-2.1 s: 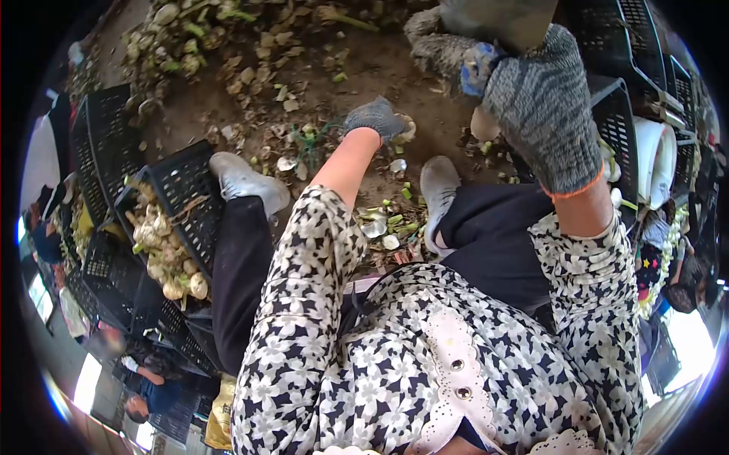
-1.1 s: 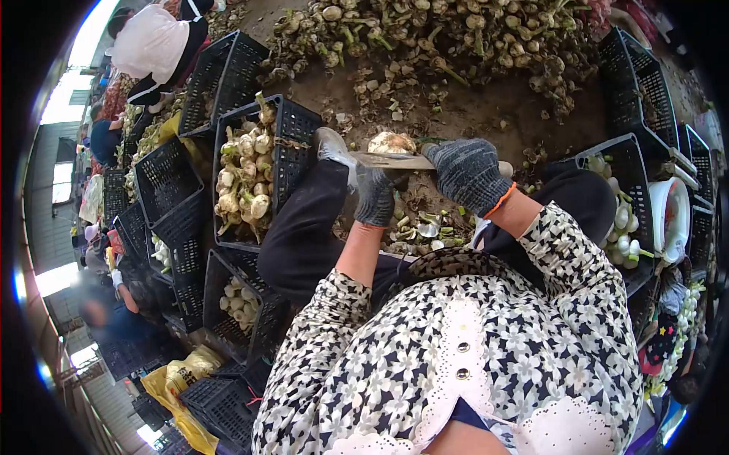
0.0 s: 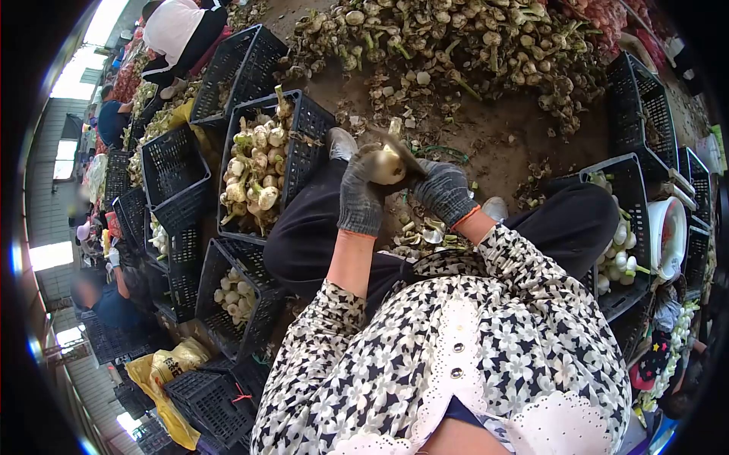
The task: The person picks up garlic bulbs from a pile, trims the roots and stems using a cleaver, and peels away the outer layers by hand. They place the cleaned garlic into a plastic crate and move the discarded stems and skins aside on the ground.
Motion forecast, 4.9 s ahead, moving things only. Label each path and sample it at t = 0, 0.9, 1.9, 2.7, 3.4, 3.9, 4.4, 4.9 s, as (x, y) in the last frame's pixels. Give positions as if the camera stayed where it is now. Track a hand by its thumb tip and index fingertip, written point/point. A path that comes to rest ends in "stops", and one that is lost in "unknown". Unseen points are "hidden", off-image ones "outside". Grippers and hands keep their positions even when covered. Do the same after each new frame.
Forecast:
cleaver with wooden handle: (401, 151) (441, 97) (416, 55) (425, 110) (451, 182) (479, 70) (598, 99) (586, 112)
heap of garlic skins and trimmings: (404, 102) (404, 102) (395, 84) (413, 162) (446, 231) (444, 223) stops
left hand: (385, 163)/(384, 145) (275, 224)/(265, 221) (376, 88)/(364, 77) (383, 133)/(375, 124) (431, 235)/(427, 216) (431, 190)/(422, 192) (509, 95)/(510, 76) (530, 76)/(531, 53)
right hand: (413, 174)/(417, 171) (445, 127)/(455, 123) (416, 68)/(431, 72) (423, 119)/(430, 119) (449, 198)/(464, 201) (499, 96)/(505, 93) (589, 96)/(584, 100) (588, 111)/(582, 115)

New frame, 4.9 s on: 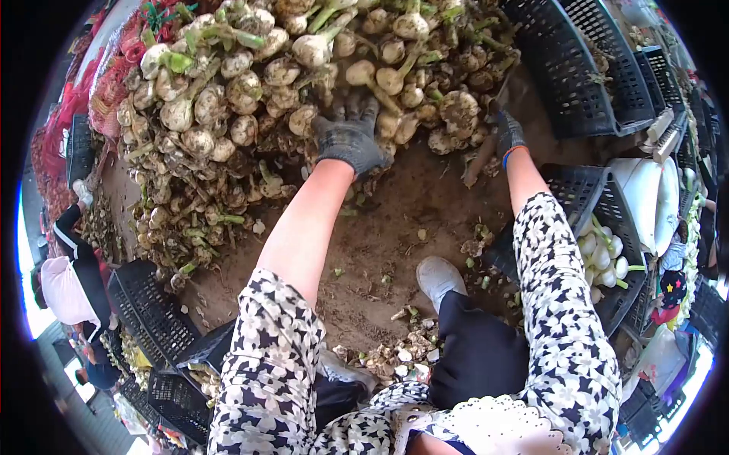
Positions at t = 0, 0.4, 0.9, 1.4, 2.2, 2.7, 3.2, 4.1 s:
cleaver with wooden handle: (499, 105) (438, 178) (481, 185) (459, 97) (346, 208) (399, 92) (387, 157) (438, 111)
left hand: (393, 153)/(372, 99) (363, 155)/(371, 122) (342, 216)/(333, 196) (345, 129)/(353, 93) (301, 288)/(292, 267) (326, 158)/(292, 139) (323, 187)/(302, 179) (266, 254)/(257, 251)
right hand: (502, 103)/(495, 112) (453, 136)/(446, 144) (458, 203)/(452, 202) (455, 108)/(458, 109) (360, 232)/(364, 221) (391, 120)/(393, 119) (385, 182)/(388, 180) (416, 132)/(416, 137)

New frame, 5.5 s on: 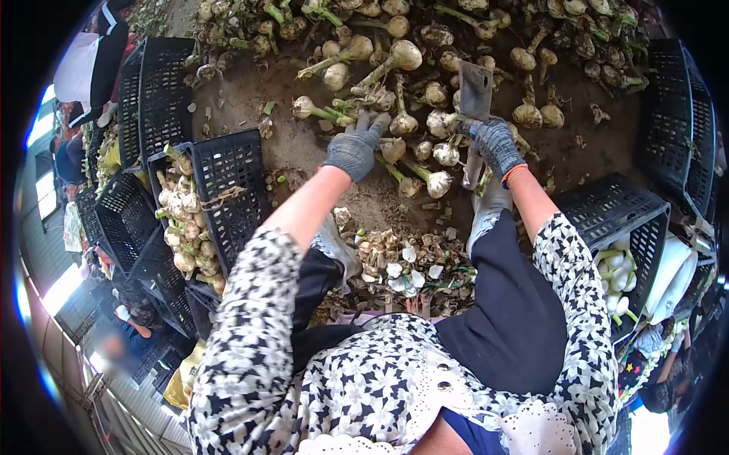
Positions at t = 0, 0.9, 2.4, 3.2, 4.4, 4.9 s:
cleaver with wooden handle: (475, 93) (529, 113) (601, 103) (655, 119) (609, 111) (506, 94)
small pinkish garlic bulb: hidden hidden (562, 118) (616, 124) hidden hidden
small pale garlic bulb: (393, 149) (403, 120) (575, 98) (632, 106) hidden hidden
left hand: (369, 141)/(388, 123) (410, 129)/(415, 116) (414, 47)/(412, 20) (501, 81)/(500, 55) (460, 81)/(462, 67) (434, 222)/(435, 213)
right hand: (472, 129)/(473, 131) (514, 132)/(499, 131) (593, 111)/(576, 102) (649, 125)/(629, 107) (591, 121)/(585, 115) (522, 112)/(530, 112)

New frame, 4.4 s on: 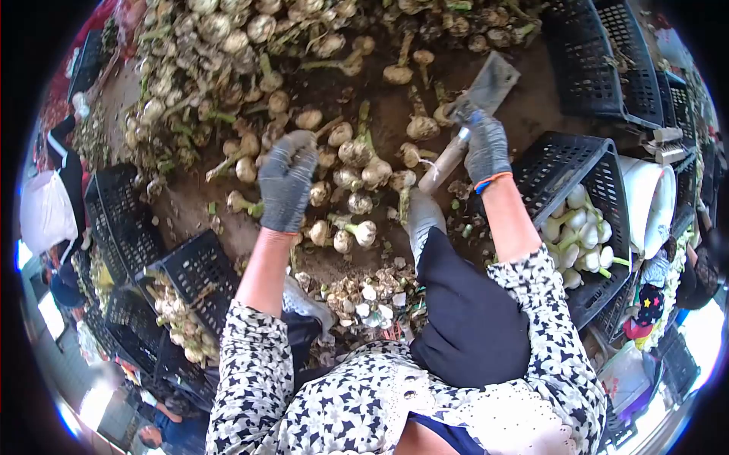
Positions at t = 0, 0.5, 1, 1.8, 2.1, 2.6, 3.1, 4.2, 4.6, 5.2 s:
cleaver with wooden handle: (490, 86) (393, 118) (372, 142) (317, 210) (316, 209) (320, 207) (344, 136) (365, 140) (331, 169) (326, 173)
large dirty garlic bulb: (357, 151) (357, 151) (337, 190) (311, 200) (310, 201) (307, 211) (305, 198) (223, 285) stops
large white garlic bulb with long stem: (290, 174) (290, 174) (290, 174) (290, 174) (290, 174) (290, 174) (290, 174) (290, 174) (295, 180) (318, 235)
left hand: (315, 153)/(313, 138) (361, 269)/(361, 260) (353, 221)/(329, 176) (327, 221)/(313, 188) (328, 212)/(325, 195) (327, 219)/(325, 203) (330, 214)/(293, 168) (306, 193)/(270, 173) (317, 191)/(288, 164) (325, 234)/(306, 197)
right hand: (473, 109)/(467, 104) (413, 129)/(424, 124) (372, 166)/(360, 168) (360, 209)/(349, 193) (362, 218)/(346, 196) (363, 202)/(348, 188) (358, 201)/(357, 189) (371, 171)/(377, 161) (352, 180)/(354, 170) (391, 165)/(392, 163)

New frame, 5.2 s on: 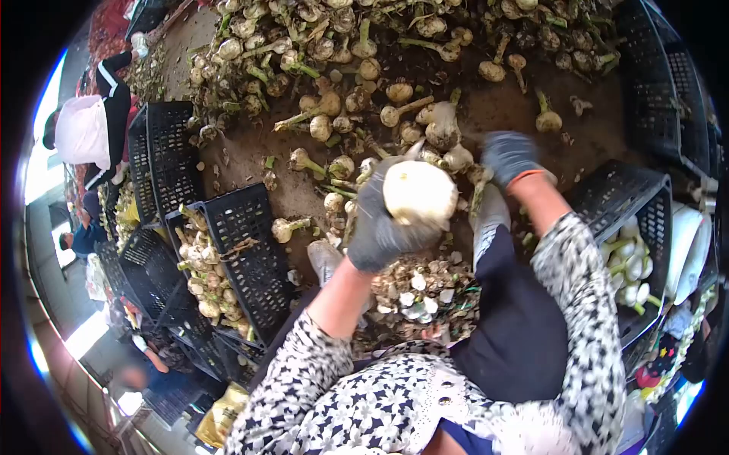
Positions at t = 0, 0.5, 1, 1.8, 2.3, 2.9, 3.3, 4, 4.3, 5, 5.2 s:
cleaver with wooden handle: (423, 140) (418, 143) (458, 146) (471, 122) (445, 121) (478, 110) (408, 161) (501, 108) (476, 111) (453, 110) (406, 117)
large white garlic bulb with long stem: (419, 193) (410, 176) (379, 207) (294, 222) stops
garlic bulb with pale stem: hidden hidden hidden (394, 161) (409, 156) (427, 156) (412, 153) (330, 186) hidden hidden hidden
garlic bulb with long stem: (329, 104) (329, 104) (329, 104) (329, 104) (329, 104) (329, 104) (329, 104) (329, 104) (314, 126) (342, 120) (390, 125)
left hand: (432, 192)/(412, 153) (404, 154)/(408, 146) (389, 218)/(394, 195) (403, 136)/(399, 130) (423, 150)/(425, 144) (429, 147)/(422, 126) (422, 171)/(421, 149) (355, 204)/(339, 177) (315, 148)/(309, 116) (346, 132)/(335, 106) (397, 141)/(389, 108)
right hand: (480, 152)/(479, 151) (439, 170)/(440, 158) (459, 166)/(465, 160) (478, 150)/(481, 146) (466, 148)/(472, 147) (465, 127)/(448, 124) (449, 171)/(447, 155) (491, 143)/(495, 140) (473, 142)/(478, 143) (463, 135)/(465, 133) (441, 135)/(443, 130)

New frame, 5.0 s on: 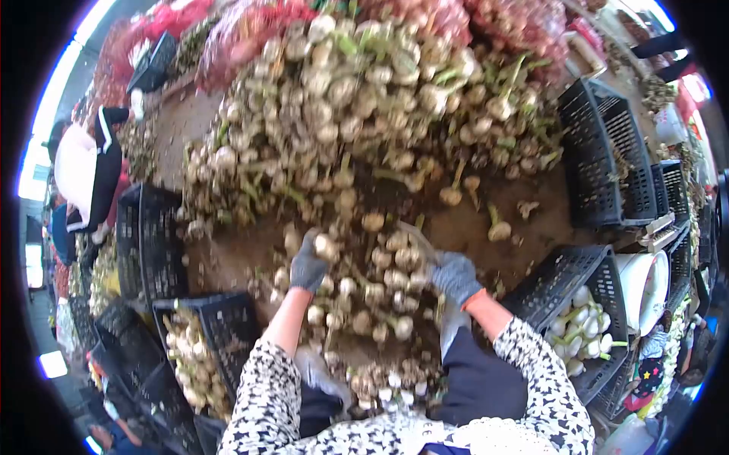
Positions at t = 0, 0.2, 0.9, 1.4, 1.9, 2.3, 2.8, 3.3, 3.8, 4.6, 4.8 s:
cleaver with wooden handle: (419, 242) (383, 253) (429, 232) (396, 257) (422, 246) (435, 245) (369, 271) (384, 269) (391, 271) (426, 240) (447, 245)
garlic bulb with long stem: (326, 246) (369, 257) (386, 266) (392, 308) (285, 334) hidden hidden hidden hidden hidden hidden
garlic bulb with green stem: hidden hidden (334, 261) (334, 261) (334, 261) (331, 257) (367, 285) (382, 294) (400, 299) (265, 311) (265, 311)
left hand: (331, 259)/(321, 234) (377, 274)/(369, 245) (420, 287)/(391, 258) (397, 289)/(396, 280) (292, 333)/(287, 308) (327, 265)/(330, 250) (373, 280)/(369, 260) (403, 302)/(388, 282) (399, 291)/(397, 276) (358, 305)/(340, 275) (395, 271)/(372, 250)
right hand: (428, 263)/(429, 259) (411, 267)/(412, 262) (432, 266)/(433, 264) (415, 278)/(415, 269) (432, 271)/(435, 265) (435, 271)/(439, 267) (401, 282)/(397, 270) (420, 284)/(418, 274) (412, 287)/(412, 281) (432, 268)/(434, 265) (443, 272)/(446, 269)

